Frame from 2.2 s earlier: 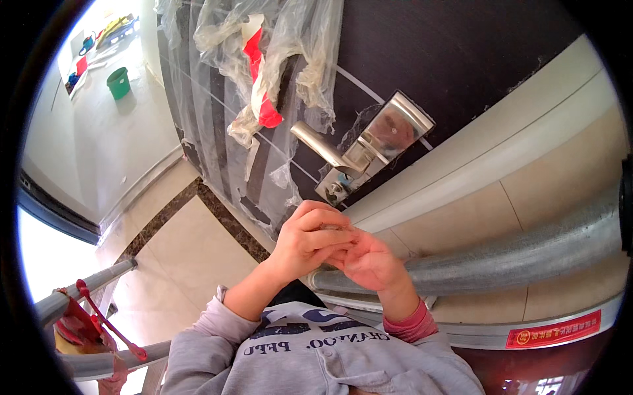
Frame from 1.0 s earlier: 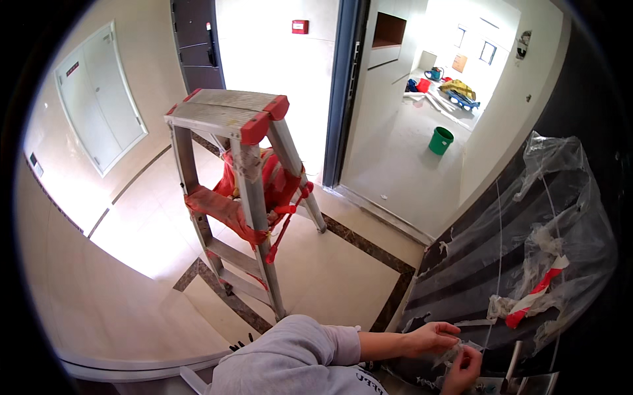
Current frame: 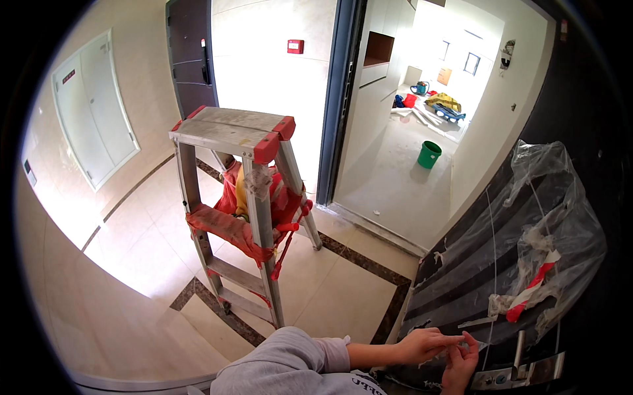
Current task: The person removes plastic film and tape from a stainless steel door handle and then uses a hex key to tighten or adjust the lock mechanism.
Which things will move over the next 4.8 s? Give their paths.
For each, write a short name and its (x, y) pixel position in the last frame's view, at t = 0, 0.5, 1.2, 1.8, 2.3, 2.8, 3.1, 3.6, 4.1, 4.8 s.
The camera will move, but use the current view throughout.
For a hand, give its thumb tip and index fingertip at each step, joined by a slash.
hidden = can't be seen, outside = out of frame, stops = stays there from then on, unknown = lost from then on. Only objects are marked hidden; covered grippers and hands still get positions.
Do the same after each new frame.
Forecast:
small crumpled wad of yellowish tape: (471, 344) (473, 345) (407, 382) (415, 377) (570, 256) (562, 264) stops
left hand: (441, 349)/(460, 336) (435, 364)/(461, 351) (402, 375)/(412, 369) (416, 372)/(422, 371) (561, 259)/(566, 253) (551, 290)/(559, 280) (531, 354)/(540, 346) (538, 352)/(537, 350) (537, 348)/(536, 344) (536, 349)/(535, 344)
right hand: (452, 345)/(465, 333) (455, 349)/(466, 341) (409, 384)/(416, 378) (423, 384)/(427, 375) (449, 386)/(451, 377) (489, 382)/(492, 371) (485, 355)/(492, 344) (462, 355)/(465, 345) (506, 358)/(511, 353) (531, 355)/(533, 347)

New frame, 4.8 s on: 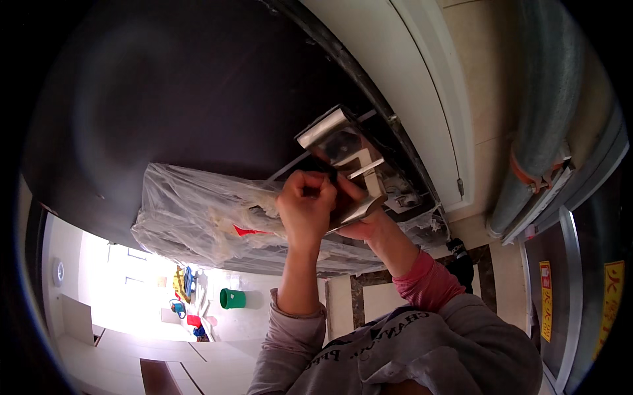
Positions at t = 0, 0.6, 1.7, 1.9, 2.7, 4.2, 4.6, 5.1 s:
left hand: (328, 179)/(323, 185) (319, 177)/(318, 183) (334, 186)/(332, 190) (333, 184)/(329, 187) (336, 194)/(330, 185) (346, 182)/(347, 180) (343, 178)/(339, 177) (348, 174)/(340, 171)
right hand: (340, 176)/(329, 178) (330, 177)/(334, 180) (378, 256)/(378, 256) (339, 199)/(309, 186) (338, 191)/(296, 211) (341, 184)/(308, 205) (337, 180)/(309, 210) (333, 149)/(248, 141)

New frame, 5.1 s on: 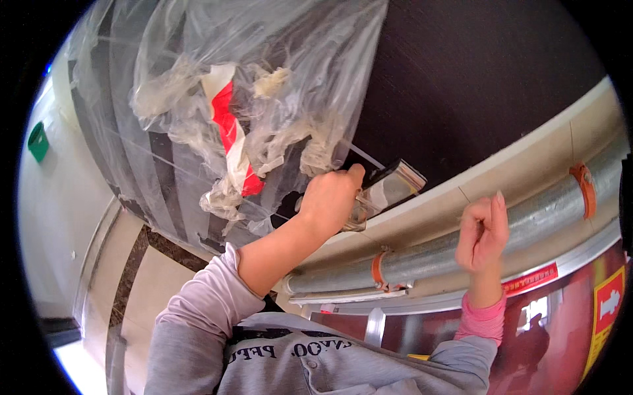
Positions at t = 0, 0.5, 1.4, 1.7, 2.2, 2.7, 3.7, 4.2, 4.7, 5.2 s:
left hand: (350, 189)/(351, 183) (339, 193)/(349, 191) (302, 222)/(300, 207) (320, 205)/(318, 194) (336, 212)/(333, 207) (334, 216)/(332, 200) (340, 217)/(332, 200) (350, 206)/(346, 196) (348, 200)/(344, 197) (337, 199)/(332, 191)
right hand: (451, 218)/(470, 187) (340, 293)/(354, 265) (282, 267)/(278, 257) (285, 291)/(279, 284) (370, 252)/(369, 235) (337, 209)/(319, 192) (350, 203)/(338, 188) (346, 207)/(348, 191) (406, 210)/(403, 198) (346, 202)/(307, 188)

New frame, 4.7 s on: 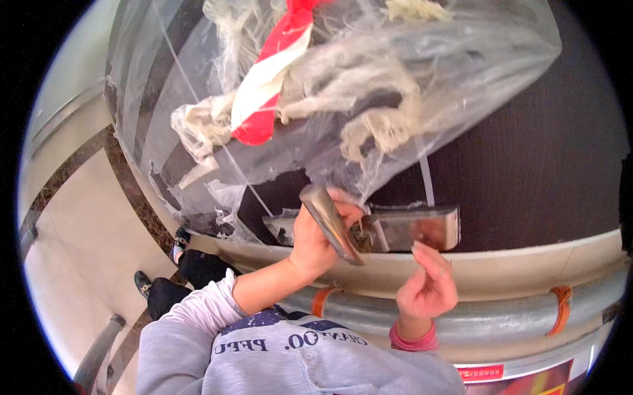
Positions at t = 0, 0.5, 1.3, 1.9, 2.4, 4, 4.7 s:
left hand: (353, 216)/(353, 210) (341, 207)/(342, 194) (336, 217)/(336, 201) (356, 208)/(357, 202) (345, 213)/(351, 209) (280, 219)/(279, 217) (335, 208)/(333, 199)
right hand: (422, 260)/(435, 246) (359, 217)/(334, 172) (355, 217)/(336, 170) (439, 224)/(501, 195) (388, 222)/(372, 182) (348, 340)/(331, 324) (316, 348)/(301, 332)

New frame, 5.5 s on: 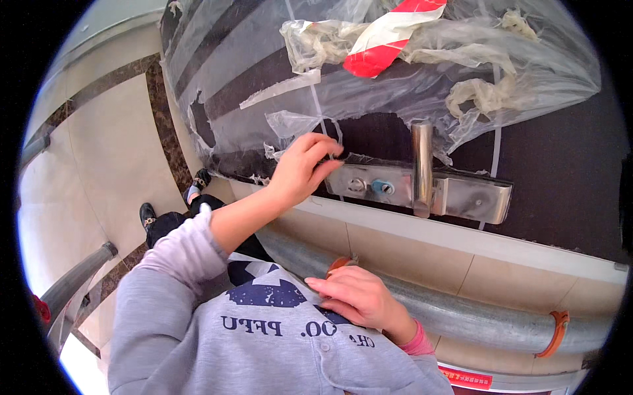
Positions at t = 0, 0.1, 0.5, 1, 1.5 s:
left hand: (338, 170)/(338, 155) (343, 162)/(341, 147) (348, 157)/(344, 155) (340, 167)/(337, 150) (351, 155)/(351, 153)

